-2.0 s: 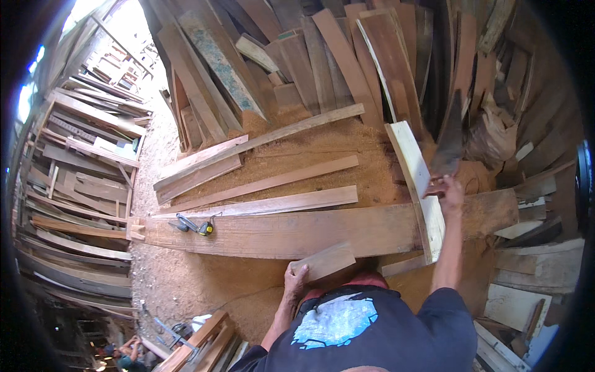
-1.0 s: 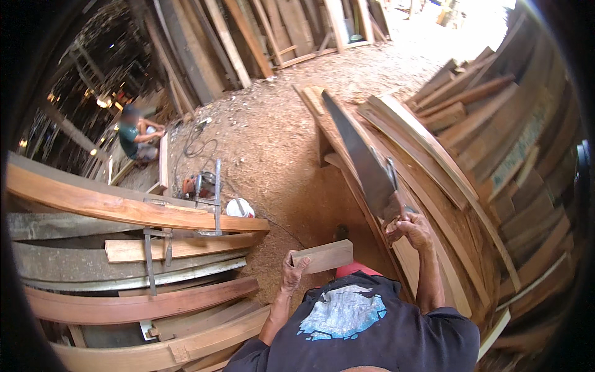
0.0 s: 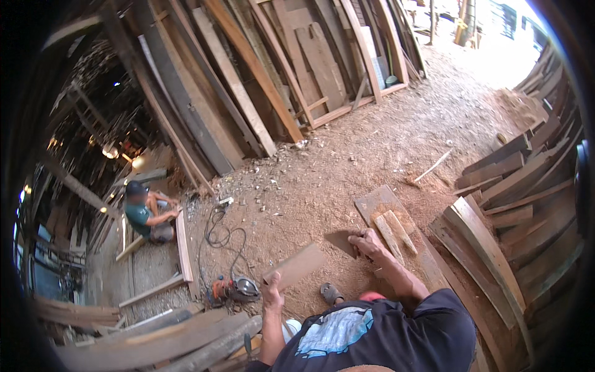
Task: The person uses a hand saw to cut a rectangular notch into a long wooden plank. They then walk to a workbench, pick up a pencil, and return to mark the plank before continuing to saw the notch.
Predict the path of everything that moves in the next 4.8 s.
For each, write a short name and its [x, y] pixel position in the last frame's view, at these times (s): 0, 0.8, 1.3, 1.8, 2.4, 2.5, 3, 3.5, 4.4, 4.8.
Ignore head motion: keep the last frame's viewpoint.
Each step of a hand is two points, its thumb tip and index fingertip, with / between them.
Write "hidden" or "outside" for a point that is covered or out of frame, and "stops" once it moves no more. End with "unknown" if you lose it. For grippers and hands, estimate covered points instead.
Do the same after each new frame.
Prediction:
hand saw with wooden handle: [346, 243] [356, 132] [395, 156] [405, 142] [438, 116] [439, 120] [474, 108] [497, 101] [537, 118] [555, 127]
short wooden block: [296, 266] [316, 128] [349, 83] [384, 69] [420, 58] [424, 55] [455, 57] [481, 60] [533, 91] [549, 111]
left hand: [277, 274]/[275, 269] [306, 134]/[302, 133] [339, 85]/[338, 82] [377, 69]/[375, 67] [418, 53]/[416, 52] [425, 51]/[423, 49] [453, 50]/[453, 52] [478, 53]/[481, 55] [532, 84]/[533, 87] [549, 105]/[550, 108]
right hand: [349, 239]/[345, 234] [365, 135]/[367, 137] [389, 155]/[395, 160] [412, 139]/[412, 144] [443, 114]/[445, 118] [443, 117]/[444, 121] [458, 126]/[457, 130] [498, 103]/[499, 106] [538, 119]/[537, 118] [557, 129]/[556, 129]

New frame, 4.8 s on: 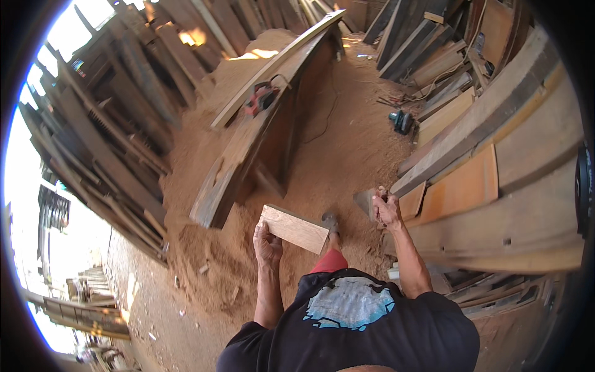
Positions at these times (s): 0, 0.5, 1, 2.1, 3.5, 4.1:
hand saw with wooden handle: [368, 203] [397, 167] [398, 101] [364, 45] [312, 36] [292, 48]
short wooden block: [294, 229] [341, 111] [326, 74] [320, 35] [302, 28] [304, 28]
left hand: [263, 223]/[267, 217] [318, 98]/[321, 96] [306, 71]/[308, 72] [310, 37]/[310, 39] [300, 29]/[293, 32] [303, 31]/[296, 31]
right hand: [374, 197]/[377, 200] [392, 143]/[397, 138] [387, 73]/[386, 72] [351, 23]/[351, 19] [306, 16]/[304, 17] [289, 23]/[286, 25]

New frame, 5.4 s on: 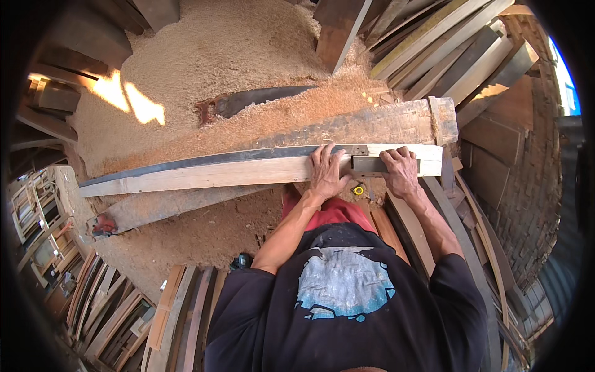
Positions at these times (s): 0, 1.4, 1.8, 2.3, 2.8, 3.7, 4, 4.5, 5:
short wooden block: [379, 166] [373, 154] [366, 139] [324, 153] [324, 156] [329, 122] [329, 118] [330, 117] [324, 123]
left hand: [345, 177]/[343, 152] [315, 184]/[316, 155] [310, 182]/[305, 157] [301, 170]/[286, 137] [299, 169]/[309, 140] [306, 138]/[311, 106] [308, 131]/[313, 102] [308, 130]/[313, 104] [306, 140]/[310, 103]
right hand: [386, 173]/[383, 156] [377, 156]/[378, 133] [373, 154]/[374, 125] [331, 166]/[328, 141] [337, 215]/[351, 215] [255, 249]/[255, 249] [231, 247]/[228, 247] [233, 232]/[230, 232] [241, 232]/[240, 231]

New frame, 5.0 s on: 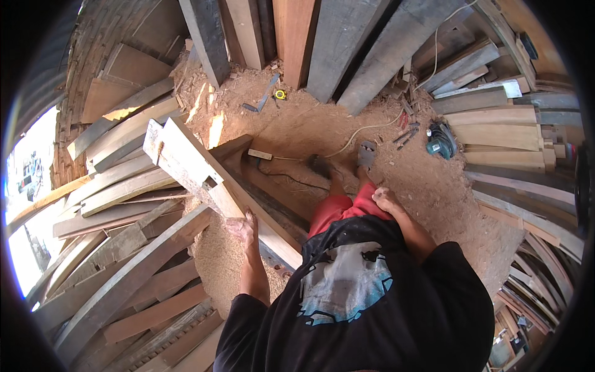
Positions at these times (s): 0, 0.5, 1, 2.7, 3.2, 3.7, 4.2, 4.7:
short wooden block: [228, 204] [225, 208] [211, 224] [209, 221] [223, 201] [241, 199] [233, 193] [211, 155]
dark pencil: hidden hidden hidden [391, 151] [377, 165] [284, 130] [216, 171] [190, 135]
left hand: [246, 206]/[224, 221] [246, 212]/[226, 225] [225, 224]/[210, 233] [222, 239]/[220, 229] [247, 218]/[238, 207] [259, 209]/[237, 220] [256, 197]/[233, 210] [229, 176]/[245, 166]
right hand: [372, 196]/[375, 195] [386, 166]/[390, 165] [395, 131]/[399, 125] [390, 155]/[393, 155] [375, 171]/[379, 174] [285, 140]/[291, 133] [222, 180]/[218, 167] [197, 142]/[205, 137]

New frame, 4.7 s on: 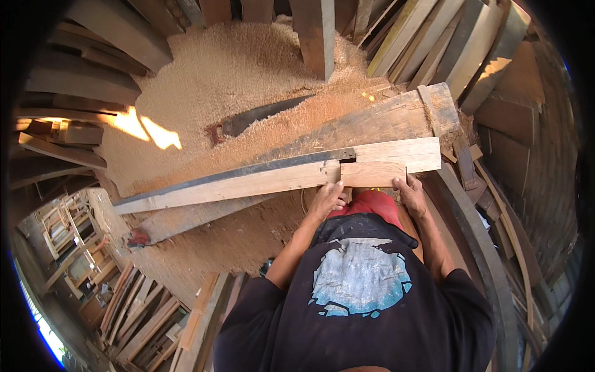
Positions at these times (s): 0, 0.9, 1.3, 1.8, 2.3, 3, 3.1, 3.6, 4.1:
short wooden block: [373, 174] [373, 185] [375, 189] [374, 192] stops
dark pencil: [406, 175] [406, 179] [409, 149] [370, 150] [374, 154] stops
left hand: [343, 184]/[340, 187] [346, 179]/[352, 182] [348, 181]/[349, 182] stops
right hand: [395, 180]/[392, 181] [396, 181]/[395, 177] [406, 140]/[398, 147] [368, 150]/[366, 154] [366, 159]/[364, 163] stops

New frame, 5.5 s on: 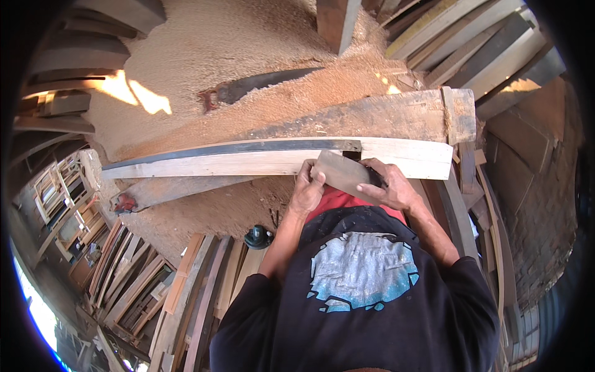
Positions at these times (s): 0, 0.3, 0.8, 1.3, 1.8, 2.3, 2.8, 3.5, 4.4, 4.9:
short wooden block: [347, 176] [289, 156] [255, 152] [259, 166] [310, 179] [310, 179] [310, 179] [330, 177] [326, 145] [306, 159]
dark pencil: hidden hidden [293, 179] [344, 173] [370, 156] [403, 142] [378, 178] [349, 215] hidden hidden
long pale notched plank with dark edge: [271, 158] [271, 158] [271, 158] [271, 158] [243, 150] [263, 148] [268, 137] [262, 150] stops
left hand: [321, 173]/[322, 161] [304, 158]/[290, 140] [284, 166]/[265, 147] [270, 173]/[270, 139] [221, 170]/[219, 131] [245, 165]/[244, 124] [258, 157]/[258, 114] [323, 148]/[320, 126] [297, 158]/[295, 136] [298, 170]/[299, 151]
right hand: [361, 185]/[365, 162] [313, 168]/[314, 142] [287, 184]/[287, 181] [336, 172]/[338, 168] [364, 151]/[364, 157] [400, 134]/[400, 144] [363, 174]/[358, 176] [342, 218]/[341, 218] [381, 169]/[381, 175] [377, 141]/[379, 142]

